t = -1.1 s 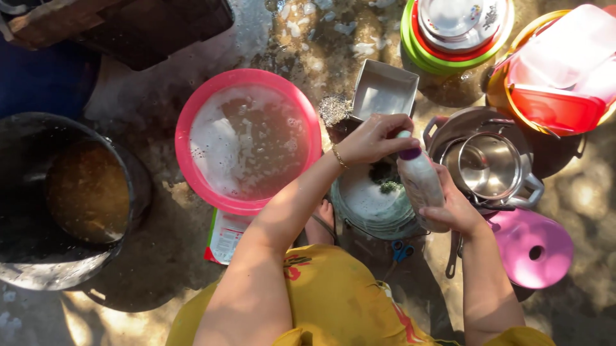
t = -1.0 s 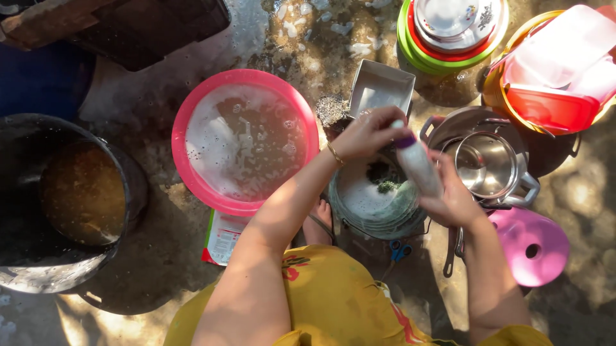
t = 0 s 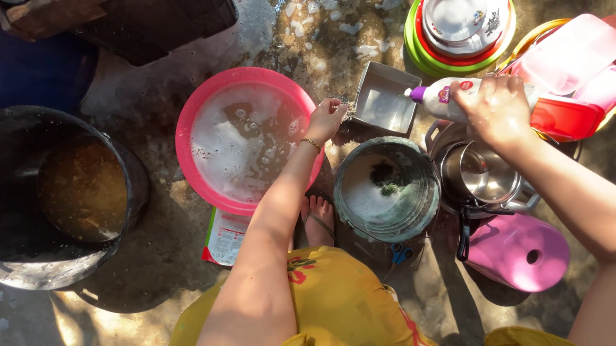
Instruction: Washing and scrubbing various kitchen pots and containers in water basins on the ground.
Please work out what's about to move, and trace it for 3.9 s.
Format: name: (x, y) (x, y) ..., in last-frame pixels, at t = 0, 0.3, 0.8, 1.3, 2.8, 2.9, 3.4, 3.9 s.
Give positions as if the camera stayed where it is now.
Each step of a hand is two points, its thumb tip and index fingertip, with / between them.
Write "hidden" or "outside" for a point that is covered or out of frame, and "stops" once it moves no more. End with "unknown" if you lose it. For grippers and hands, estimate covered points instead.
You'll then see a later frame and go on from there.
white dish soap bottle with purple cap: (472, 98) (479, 96) (465, 115) (453, 145) (441, 258) (436, 261) (445, 261) (445, 261)
steel wool scrubber: (340, 110) (340, 110) (340, 110) (340, 110) (340, 110) (336, 109) (395, 106) (363, 178)
left hand: (346, 105)/(338, 103) (344, 107)/(337, 106) (353, 119)/(346, 107) (439, 138)/(441, 135) (340, 132)/(339, 127) (342, 135)/(340, 122) (394, 135)/(384, 140) (359, 107)/(345, 102)
right hand: (474, 109)/(459, 84) (479, 110)/(462, 83) (470, 144)/(472, 98) (455, 149)/(442, 139) (426, 259)/(446, 254) (425, 260)/(445, 258) (410, 259)/(409, 250) (352, 193)/(365, 172)

